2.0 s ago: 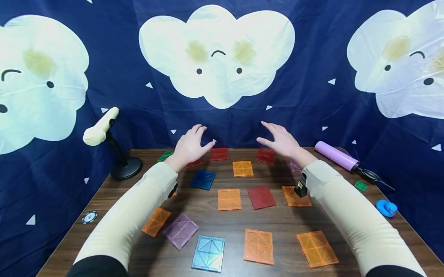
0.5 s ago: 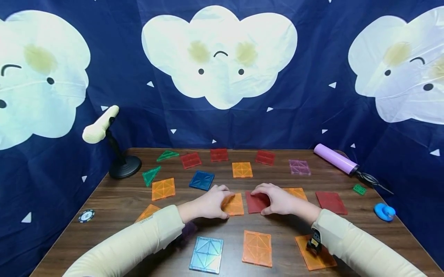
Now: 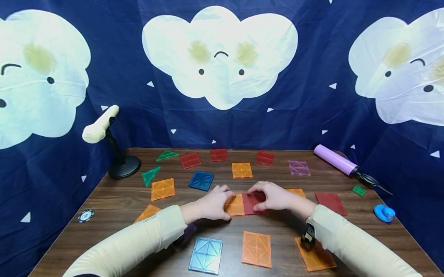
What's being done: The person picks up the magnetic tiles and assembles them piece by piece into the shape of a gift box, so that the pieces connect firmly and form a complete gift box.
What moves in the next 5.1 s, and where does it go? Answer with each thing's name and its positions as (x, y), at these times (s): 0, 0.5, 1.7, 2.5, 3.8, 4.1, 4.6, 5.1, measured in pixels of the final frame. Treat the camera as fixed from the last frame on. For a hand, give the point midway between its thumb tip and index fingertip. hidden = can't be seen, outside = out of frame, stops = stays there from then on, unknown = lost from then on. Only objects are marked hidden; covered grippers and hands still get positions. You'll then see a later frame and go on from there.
orange square magnetic tile: (241, 170) (242, 170) (250, 181) stops
dark blue square magnetic tile: (202, 181) (202, 181) (202, 181) (199, 176) (227, 184) stops
orange square magnetic tile: (296, 194) (296, 194) (296, 194) (296, 194) (296, 194) (296, 194) (293, 195) (272, 183)
left hand: (228, 207) (242, 215) (242, 221) (215, 189) (221, 192) (235, 207) stops
right hand: (245, 200) (240, 175) (244, 186) (245, 203) (242, 202) (264, 193) (287, 199) (266, 188)

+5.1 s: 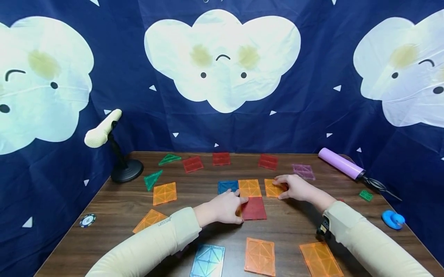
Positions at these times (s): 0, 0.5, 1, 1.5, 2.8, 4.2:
orange square magnetic tile: (321, 260) (321, 260) (320, 259) (305, 243) (274, 208) (274, 208)
orange square magnetic tile: (165, 193) (165, 193) (165, 193) (165, 193) (165, 193) (197, 189)
left hand: (241, 211) (240, 211) (240, 211) (239, 211) (214, 195) (193, 196)
right hand: (270, 192) (267, 192) (303, 235) (294, 236) (263, 210) (262, 210)

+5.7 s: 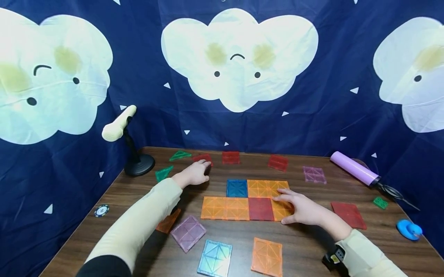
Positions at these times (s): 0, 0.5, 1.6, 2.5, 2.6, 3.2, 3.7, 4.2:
red square magnetic tile: (203, 159) (213, 173) (217, 184) stops
red square magnetic tile: (278, 162) (278, 162) (279, 161) (257, 171) stops
red square magnetic tile: (231, 158) (231, 158) (231, 158) (231, 158) (231, 158) (231, 158) (235, 163) (235, 166)
left hand: (203, 170) (210, 183) (224, 210) stops
right hand: (270, 211) (271, 211) (274, 173) (255, 176) (255, 177) (237, 165) (236, 171) (229, 171)

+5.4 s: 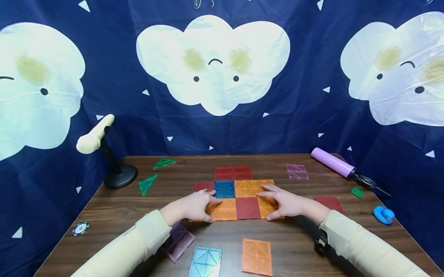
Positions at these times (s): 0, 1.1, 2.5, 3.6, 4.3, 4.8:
orange square magnetic tile: (257, 257) (253, 239) (252, 232) stops
light blue square magnetic tile: (205, 262) (205, 262) (218, 241) (234, 235) stops
left hand: (212, 211) (248, 246) (209, 250) (239, 232) stops
right hand: (256, 207) (256, 207) (256, 207) (274, 183) (274, 184) (269, 182)

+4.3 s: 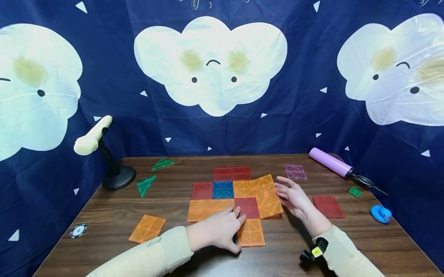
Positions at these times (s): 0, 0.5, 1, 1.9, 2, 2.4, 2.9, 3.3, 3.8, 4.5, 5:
orange square magnetic tile: (223, 205) (223, 205) (223, 205) (223, 205) (223, 205) (223, 205) (223, 205) (223, 205) (223, 205) (221, 200) (219, 195)
orange square magnetic tile: (264, 185) (263, 184) (261, 182) (256, 180) (256, 180) (255, 180) (255, 180) (255, 180) (255, 180) (254, 180) (257, 185)
orange square magnetic tile: (269, 204) (268, 203) (266, 202) (260, 198) (260, 198) (259, 198) (259, 198) (259, 198) (259, 198) (260, 197) (253, 205)
orange square magnetic tile: (200, 210) (200, 210) (200, 210) (200, 210) (200, 210) (200, 210) (199, 209) (202, 205) (209, 199) (209, 198) (207, 188)
red square magnetic tile: (202, 191) (202, 191) (202, 191) (202, 191) (202, 191) (202, 191) (202, 189) (204, 186) (211, 182) (211, 182) (216, 175)
red square magnetic tile: (223, 174) (223, 174) (223, 174) (223, 174) (223, 174) (223, 174) (223, 174) (223, 174) (223, 174) (222, 173) (231, 171)
orange square magnetic tile: (251, 232) (251, 233) (252, 222) (251, 214) (250, 214) (249, 214) (249, 214) (249, 214) (249, 214) (249, 213) (238, 215)
light blue square magnetic tile: (234, 238) (235, 238) hidden hidden hidden (223, 214) (223, 214) (223, 214) (223, 214) (223, 214) (214, 208)
left hand: (239, 234) (239, 234) (240, 225) (240, 219) (238, 216) (188, 188) (186, 193) (188, 187) (204, 191) (203, 206) (199, 196)
right hand: (272, 184) (267, 182) (263, 181) (251, 182) (252, 183) (254, 184) (253, 185) (254, 185) (254, 184) (250, 171) (256, 178)

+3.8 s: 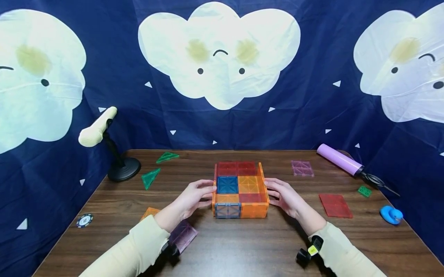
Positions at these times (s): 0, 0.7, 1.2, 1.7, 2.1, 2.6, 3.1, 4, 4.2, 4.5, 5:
orange square magnetic tile: (228, 199) (227, 198) (225, 193) (223, 191) (222, 190) (222, 190) (227, 190) stops
red square magnetic tile: (250, 199) (250, 198) (246, 200) (231, 203) (224, 204) stops
orange square magnetic tile: (248, 185) (248, 184) (251, 187) (248, 194) (247, 201) (247, 200) (250, 203) stops
dark blue square magnetic tile: (228, 185) (227, 184) (231, 181) (238, 182) (242, 187) (243, 187) (248, 189) stops
orange square magnetic tile: (261, 176) (261, 176) (264, 182) (259, 201) (254, 211) (254, 212) stops
orange square magnetic tile: (265, 195) (265, 194) (258, 202) (238, 214) (227, 216) stops
orange square magnetic tile: (214, 195) (214, 195) (212, 184) (215, 176) (219, 174) (220, 174) (226, 174) stops
red square magnetic tile: (216, 177) (215, 177) (221, 171) (232, 168) (240, 171) (241, 170) (248, 172) stops
red square magnetic tile: (246, 168) (247, 168) (255, 172) (264, 183) (266, 196) (272, 203) (274, 202) (266, 197) stops
red square magnetic tile: (228, 168) (227, 168) (237, 167) (252, 172) (262, 183) (263, 184) (268, 183) (262, 181) stops
orange square magnetic tile: (254, 210) (254, 210) (243, 212) (221, 210) (211, 201) (211, 201) (214, 199) stops
light blue square magnetic tile: (228, 210) (228, 211) (219, 204) (209, 192) (209, 182) (209, 180) (215, 179) stops
purple square magnetic tile: (302, 168) (302, 168) (302, 168) (302, 168) (302, 168) (302, 168) (302, 168) (300, 168) (299, 168) (297, 171) (292, 180)
left hand: (208, 186) (208, 201) (203, 192) (199, 181) (202, 179) (205, 189) (209, 186) (208, 193) (210, 197) stops
right hand: (259, 181) (256, 167) (263, 175) (266, 196) (264, 201) (273, 189) (275, 185) (282, 169) (290, 169) (286, 179) (284, 184)

